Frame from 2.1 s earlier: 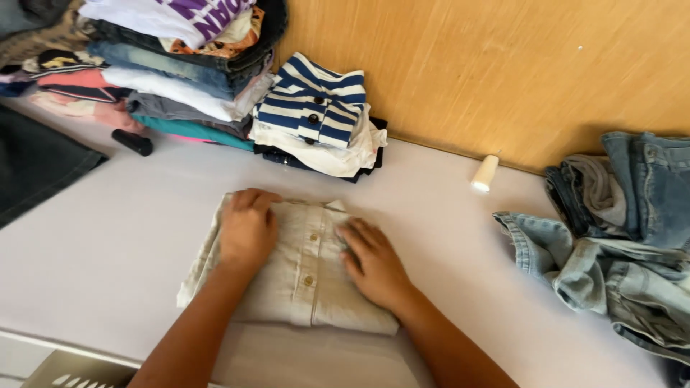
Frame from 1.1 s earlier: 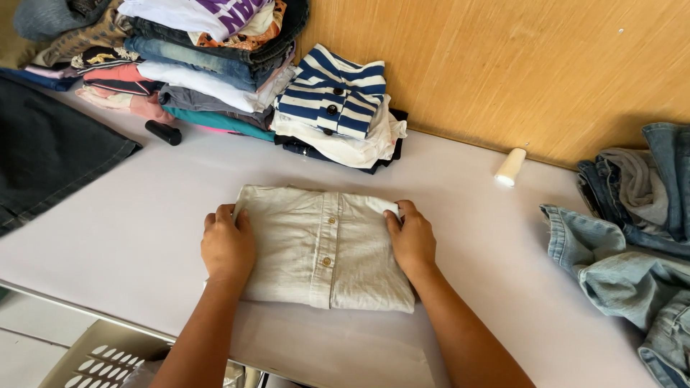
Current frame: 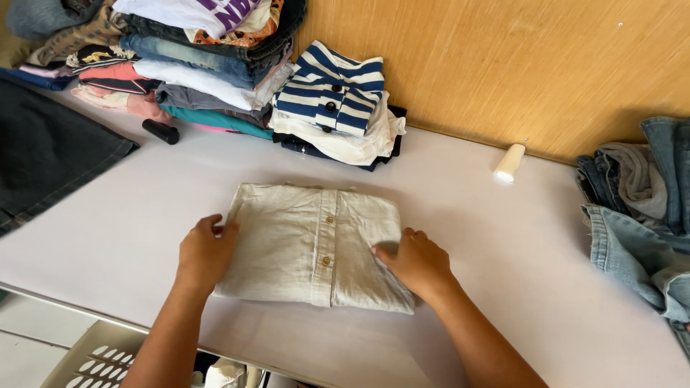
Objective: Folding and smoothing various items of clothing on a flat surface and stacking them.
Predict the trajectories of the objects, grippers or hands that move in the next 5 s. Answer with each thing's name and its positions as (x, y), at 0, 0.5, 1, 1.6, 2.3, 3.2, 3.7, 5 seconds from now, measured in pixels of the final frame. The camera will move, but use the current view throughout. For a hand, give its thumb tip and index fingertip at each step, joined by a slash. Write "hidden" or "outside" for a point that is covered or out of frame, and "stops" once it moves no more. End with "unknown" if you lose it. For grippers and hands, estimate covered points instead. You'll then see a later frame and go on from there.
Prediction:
folded beige button-up shirt: (317, 247) (326, 221) (349, 64) (346, 78) (341, 88) stops
left hand: (236, 222)/(219, 220) (270, 202)/(250, 205) (288, 24)/(278, 2) (298, 34)/(298, 25) (309, 79)/(311, 69) outside outside outside
right hand: (372, 248)/(403, 244) (393, 209)/(403, 180) (417, 83)/(442, 43) (394, 80)/(397, 52) (352, 70)/(349, 50) outside outside outside

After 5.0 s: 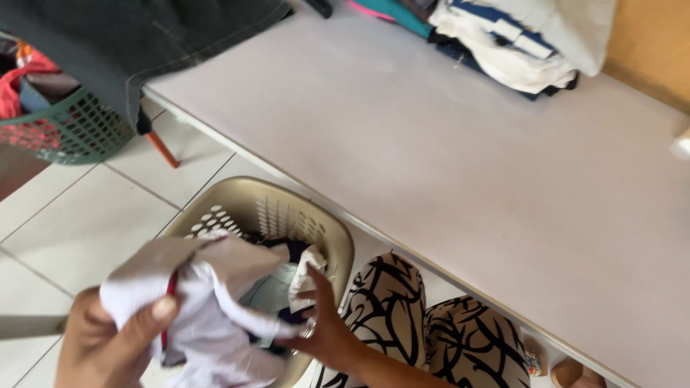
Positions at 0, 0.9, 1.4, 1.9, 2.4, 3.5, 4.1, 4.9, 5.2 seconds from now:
white shirt with red trim and green badge: (199, 307) (518, 193) (471, 215) (504, 213) (527, 218) (441, 174) (450, 181) (447, 197) (451, 206)
right hand: (275, 345)/(306, 268) outside (600, 140)/(619, 119) (560, 153)/(556, 129) (578, 147)/(575, 125) (580, 153)/(585, 126) (597, 153)/(605, 137) (548, 222)/(537, 180) (579, 232)/(562, 201)

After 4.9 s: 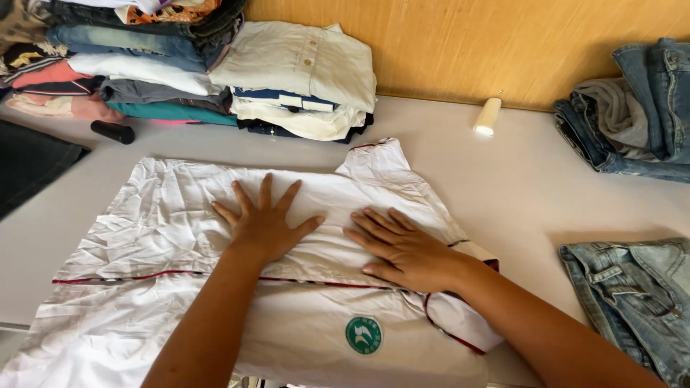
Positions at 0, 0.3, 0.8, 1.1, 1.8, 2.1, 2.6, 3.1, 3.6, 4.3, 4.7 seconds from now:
white shirt with red trim and green badge: (270, 286) (276, 294) (285, 293) (293, 284) (299, 282) (300, 281) (297, 283) (290, 282) stops
left hand: (324, 215)/(298, 184) (333, 227)/(305, 192) (368, 186)/(354, 167) (367, 174)/(357, 168) (356, 166)/(348, 157) (338, 158)/(346, 154) (387, 201)/(383, 177) (383, 199)/(371, 169) (381, 199)/(371, 171) (359, 188)/(352, 162) (360, 188)/(352, 165)
right hand: (366, 271)/(345, 234) (390, 272)/(368, 246) (373, 197)/(371, 169) (375, 191)/(373, 164) (416, 164)/(417, 140) (419, 164)/(412, 136) (392, 177)/(384, 150) (406, 172)/(419, 153) (387, 182)/(384, 165) stops

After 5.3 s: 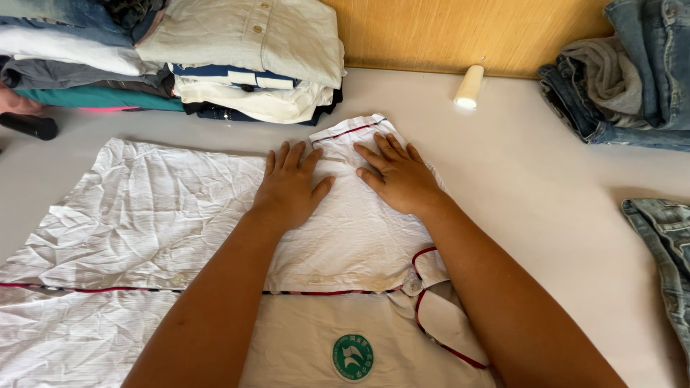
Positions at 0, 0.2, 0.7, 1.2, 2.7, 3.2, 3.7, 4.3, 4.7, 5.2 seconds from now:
white shirt with red trim and green badge: (259, 291) (259, 291) (255, 285) (247, 282) (310, 254) (301, 255) stops
left hand: (330, 177)/(319, 152) (318, 182)/(291, 149) (212, 178)/(165, 161) (193, 173)/(153, 156) (205, 177)/(174, 164) (199, 174)/(170, 163) (193, 178)/(172, 162) (193, 178)/(172, 162) (249, 164)/(232, 158) (364, 179)/(347, 153)
right hand: (360, 169)/(356, 148) (360, 170)/(357, 148) (361, 169)/(358, 148) (353, 167)/(363, 139) (391, 162)/(383, 149) (307, 183)/(311, 175) (255, 200)/(256, 170) (399, 167)/(409, 147) stops

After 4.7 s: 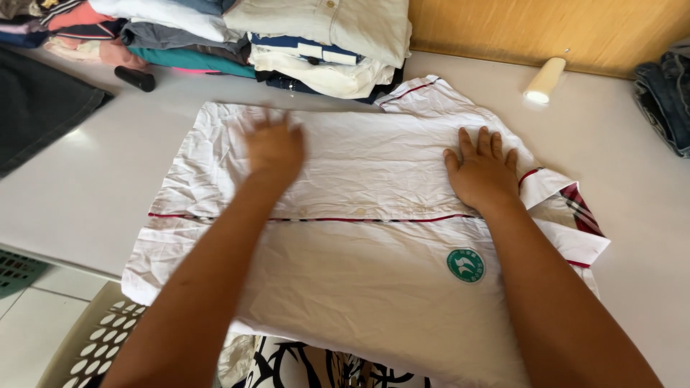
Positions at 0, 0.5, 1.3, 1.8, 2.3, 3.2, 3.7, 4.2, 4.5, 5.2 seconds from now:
left hand: (305, 129)/(291, 123) (411, 156)/(399, 131) (262, 135)/(237, 118) (248, 134)/(221, 119) (445, 157)/(438, 133) (251, 128)/(233, 112) (224, 132)/(218, 120) (445, 171)/(442, 145) (423, 169)/(412, 142) (240, 155)/(222, 135)
right hand: (448, 149)/(464, 132) (450, 151)/(462, 133) (444, 152)/(457, 134) (442, 151)/(455, 133) (448, 150)/(456, 132) (443, 152)/(449, 134) stops

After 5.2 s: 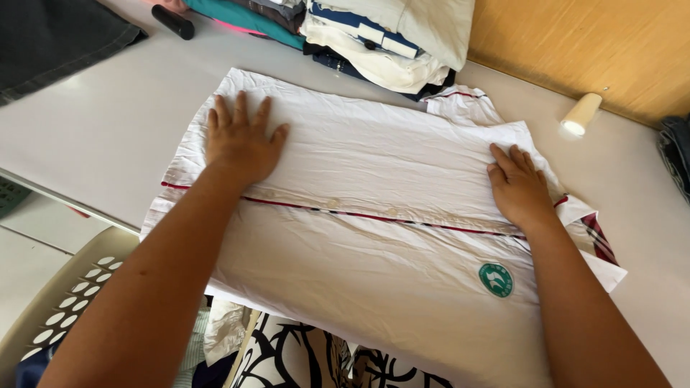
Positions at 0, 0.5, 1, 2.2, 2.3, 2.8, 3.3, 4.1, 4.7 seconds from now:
white shirt with red trim and green badge: (361, 217) (361, 217) (361, 217) (361, 217) (361, 217) (355, 234) (362, 236) (354, 222) (352, 217)
left hand: (286, 125)/(267, 101) (263, 116)/(241, 94) (486, 164)/(495, 145) (279, 110)/(261, 83) (276, 109)/(257, 82) (393, 143)/(421, 121) (462, 169)/(462, 131) (409, 137)/(400, 109) (323, 134)/(286, 110)
right hand: (492, 163)/(493, 147) (490, 163)/(492, 147) (498, 166)/(500, 147) (490, 165)/(491, 145) (488, 165)/(490, 145) (446, 173)/(445, 149) (441, 169)/(433, 142) (467, 242)/(477, 200) (461, 179)/(459, 150)

